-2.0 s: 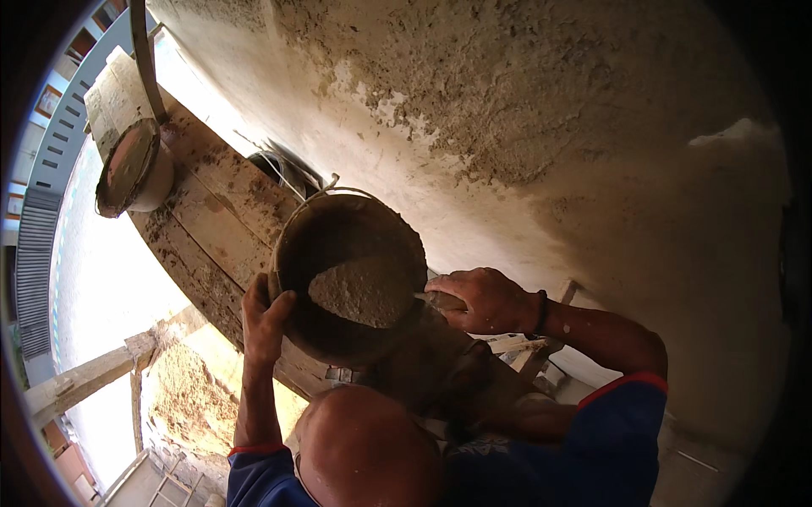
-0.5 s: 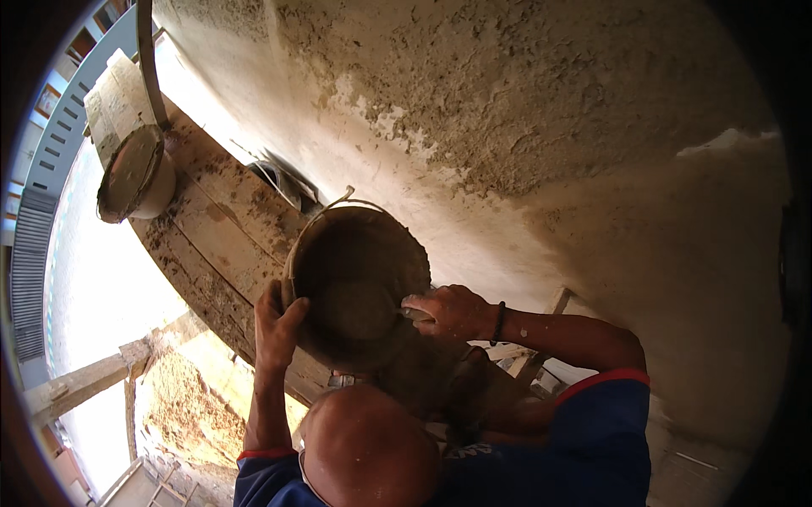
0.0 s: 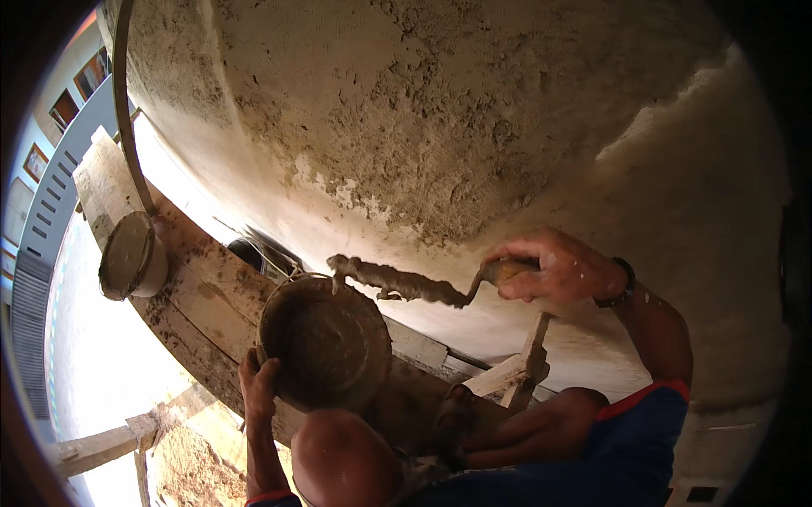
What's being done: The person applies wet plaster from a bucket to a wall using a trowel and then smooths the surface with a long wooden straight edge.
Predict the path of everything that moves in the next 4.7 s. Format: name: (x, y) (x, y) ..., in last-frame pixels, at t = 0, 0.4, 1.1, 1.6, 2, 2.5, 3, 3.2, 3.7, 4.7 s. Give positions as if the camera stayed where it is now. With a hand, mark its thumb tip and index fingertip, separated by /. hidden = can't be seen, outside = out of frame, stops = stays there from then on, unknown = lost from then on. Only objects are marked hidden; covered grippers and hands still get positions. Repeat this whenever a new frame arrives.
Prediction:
plaster-coated bucket with wire handle: (325, 343) (322, 344) (331, 345) (318, 349) (327, 346) (327, 344) (264, 323) (255, 328) (252, 333) (253, 324)
trowel with wooden handle: (438, 289) (516, 180) (360, 356) (368, 276) (506, 84) (362, 332) (311, 328) (293, 321) (301, 224) (294, 328)
left hand: (274, 360)/(273, 354) (275, 357)/(275, 344) (291, 359)/(289, 352) (267, 362)/(268, 357) (278, 358)/(282, 344) (292, 362)/(291, 357) (239, 354)/(232, 342) (228, 363)/(222, 351) (224, 372)/(219, 360) (227, 357)/(223, 344)
right hand: (508, 296)/(491, 266) (570, 213)/(562, 175) (390, 361)/(377, 344) (453, 281)/(424, 225) (555, 113)/(557, 88) (393, 337)/(379, 326) (346, 336)/(329, 318) (325, 322)/(311, 305) (326, 218)/(331, 212) (321, 332)/(307, 316)

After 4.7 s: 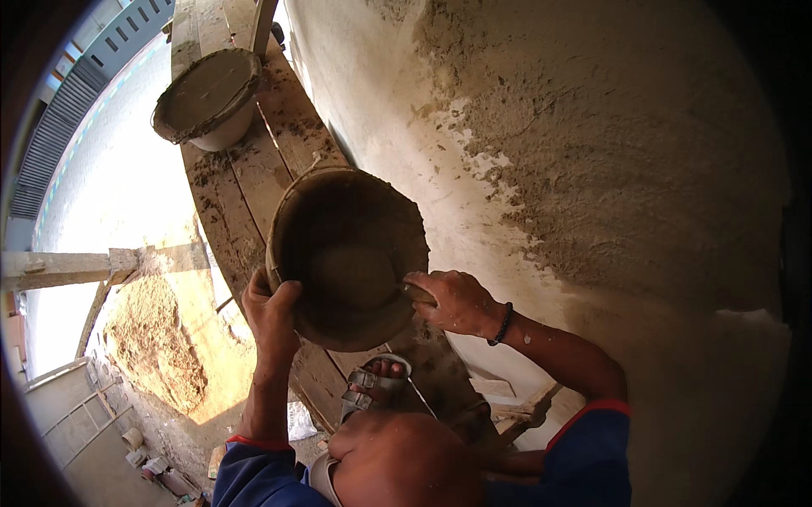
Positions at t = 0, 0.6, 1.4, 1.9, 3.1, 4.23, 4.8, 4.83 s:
plaster-coated bucket with wire handle: (348, 259) (347, 257) (358, 249) (319, 229) (309, 228) (300, 229) (393, 221) (405, 222)
trowel with wooden handle: (388, 283) (466, 187) (411, 245) (372, 230) (360, 216) (532, 3) (452, 208) (459, 218)
left hand: (294, 283)/(292, 262) (289, 282)/(288, 260) (310, 270)/(305, 249) (271, 264)/(263, 243) (267, 262)/(261, 238) (249, 268)/(245, 246) (323, 250)/(320, 226) (336, 248)/(332, 225)
right hand: (419, 305)/(410, 277) (521, 205)/(510, 194) (440, 261)/(433, 242) (418, 252)/(409, 222) (392, 215)/(382, 201) (549, 22)/(557, 14) (490, 239)/(480, 216) (494, 249)/(483, 225)

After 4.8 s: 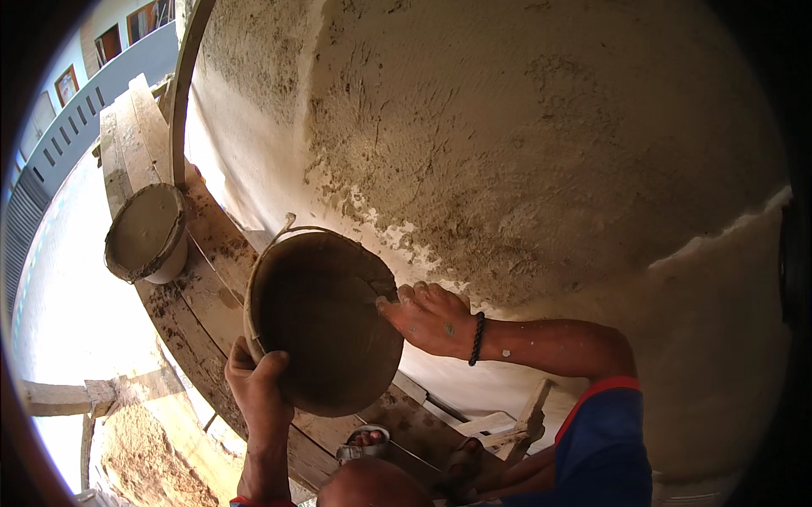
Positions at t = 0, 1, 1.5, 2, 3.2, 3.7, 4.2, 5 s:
plaster-coated bucket with wire handle: (324, 322) (438, 316) (533, 321) (551, 336) (554, 351) (560, 350) (548, 357) (559, 362)
trowel with wooden handle: (370, 302) (673, 101) (568, 297) (565, 364) (559, 341) (591, 365) (731, 238) (539, 382)
left hand: (279, 356)/(271, 339) (368, 323)/(361, 297) (482, 300)/(477, 289) (505, 324)/(498, 307) (526, 344)/(516, 335) (523, 349)/(516, 337) (514, 353)/(507, 341) (525, 356)/(521, 347)
right hand: (407, 316)/(392, 301) (688, 145)/(682, 124) (591, 329)/(588, 303) (596, 382)/(591, 351) (579, 358)/(572, 337) (620, 385)/(621, 354) (734, 274)/(735, 252) (559, 402)/(549, 379)

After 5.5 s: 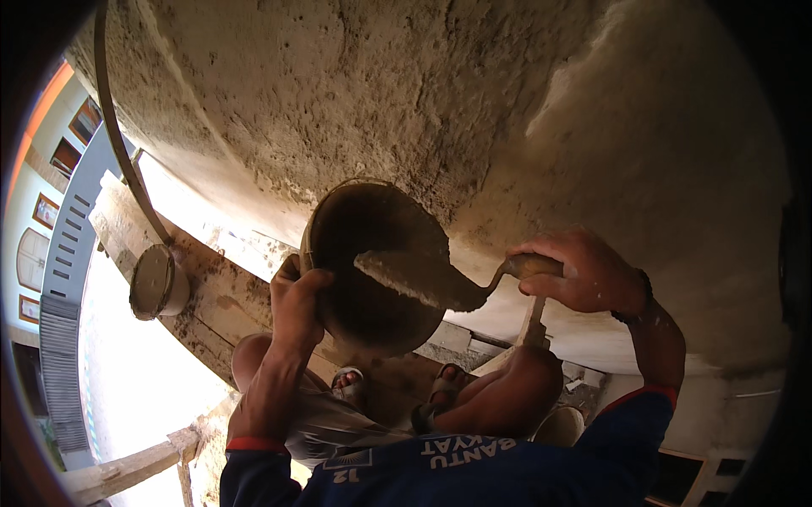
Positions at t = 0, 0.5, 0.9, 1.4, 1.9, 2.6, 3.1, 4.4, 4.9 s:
plaster-coated bucket with wire handle: (377, 267) (388, 269) (414, 264) (407, 245) (403, 254) (379, 238) (381, 226) (420, 244) (321, 209)
trowel with wooden handle: (461, 284) (500, 224) (452, 266) (485, 255) (656, 39) (436, 237) (453, 229) (466, 237) (393, 176)
left hand: (327, 270)/(318, 265) (344, 272)/(335, 267) (365, 257)/(355, 254) (338, 247)/(325, 241) (343, 250)/(331, 247) (328, 228)/(316, 225) (305, 230)/(291, 225) (364, 226)/(351, 217) (237, 225)/(225, 216)
right hand: (528, 284)/(515, 248) (560, 239)/(552, 204) (482, 280)/(469, 260) (557, 269)/(543, 224) (698, 88)/(686, 63) (465, 255)/(451, 233) (524, 248)/(508, 203) (495, 265)/(482, 243) (499, 189)/(481, 126)

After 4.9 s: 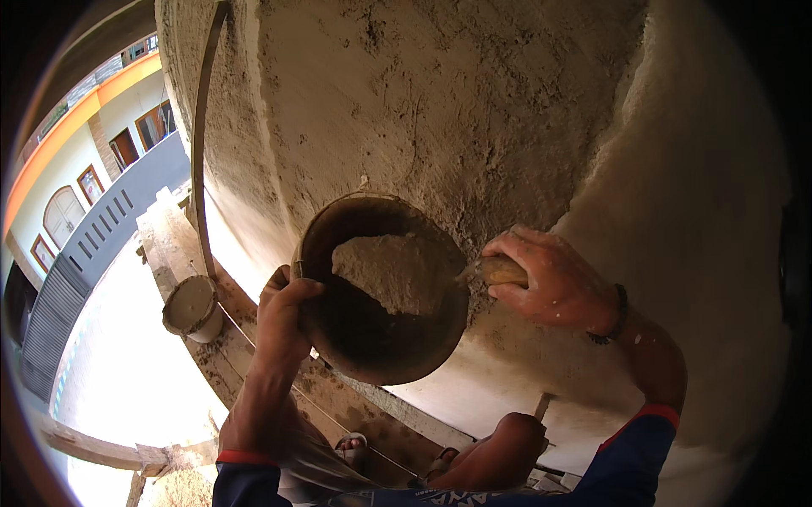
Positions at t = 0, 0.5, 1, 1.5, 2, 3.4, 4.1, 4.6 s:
plaster-coated bucket with wire handle: (381, 288) (339, 292) (365, 290) (390, 289) (299, 273) (404, 288) (364, 317) (385, 303)
trowel with wooden handle: (435, 274) (423, 10) (418, 259) (419, 316) (341, 213) (431, 320) (440, 177) (455, 276)
left hand: (319, 283)/(311, 273) (284, 292)/(276, 288) (317, 286)/(312, 281) (345, 273)/(338, 268) (241, 271)/(235, 262) (361, 273)/(355, 268) (317, 307)/(312, 302) (342, 291)/(334, 291)
right hand: (499, 288)/(492, 248) (455, 16)/(462, 4) (456, 261)/(441, 243) (441, 327)/(429, 310) (409, 215)/(396, 178) (445, 334)/(434, 311) (488, 172)/(489, 154) (488, 289)/(479, 264)

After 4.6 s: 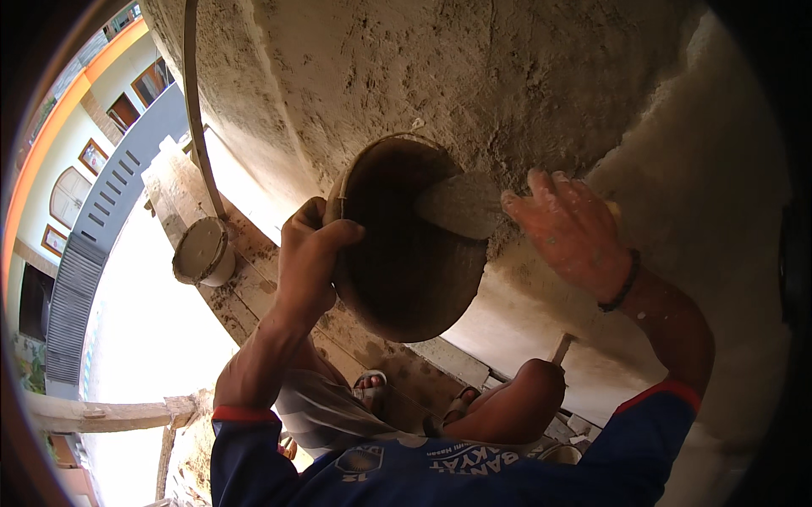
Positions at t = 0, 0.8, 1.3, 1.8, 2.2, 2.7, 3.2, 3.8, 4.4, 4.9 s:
plaster-coated bucket with wire handle: (407, 237) (434, 200) (429, 203) (499, 113) outside (583, 102) (479, 223) (602, 65) hidden hidden
trowel with wooden handle: (490, 205) (493, 214) hidden (607, 140) (605, 153) (643, 188) (696, 139) (746, 186) hidden hidden
left hand: (355, 225)/(345, 225) (361, 191)/(350, 184) (348, 196)/(340, 190) (420, 110)/(392, 111) outside (440, 58)/(405, 62) (384, 234)/(376, 219) outside unknown
right hand: (528, 224)/(517, 194) (555, 244)/(547, 199) unknown

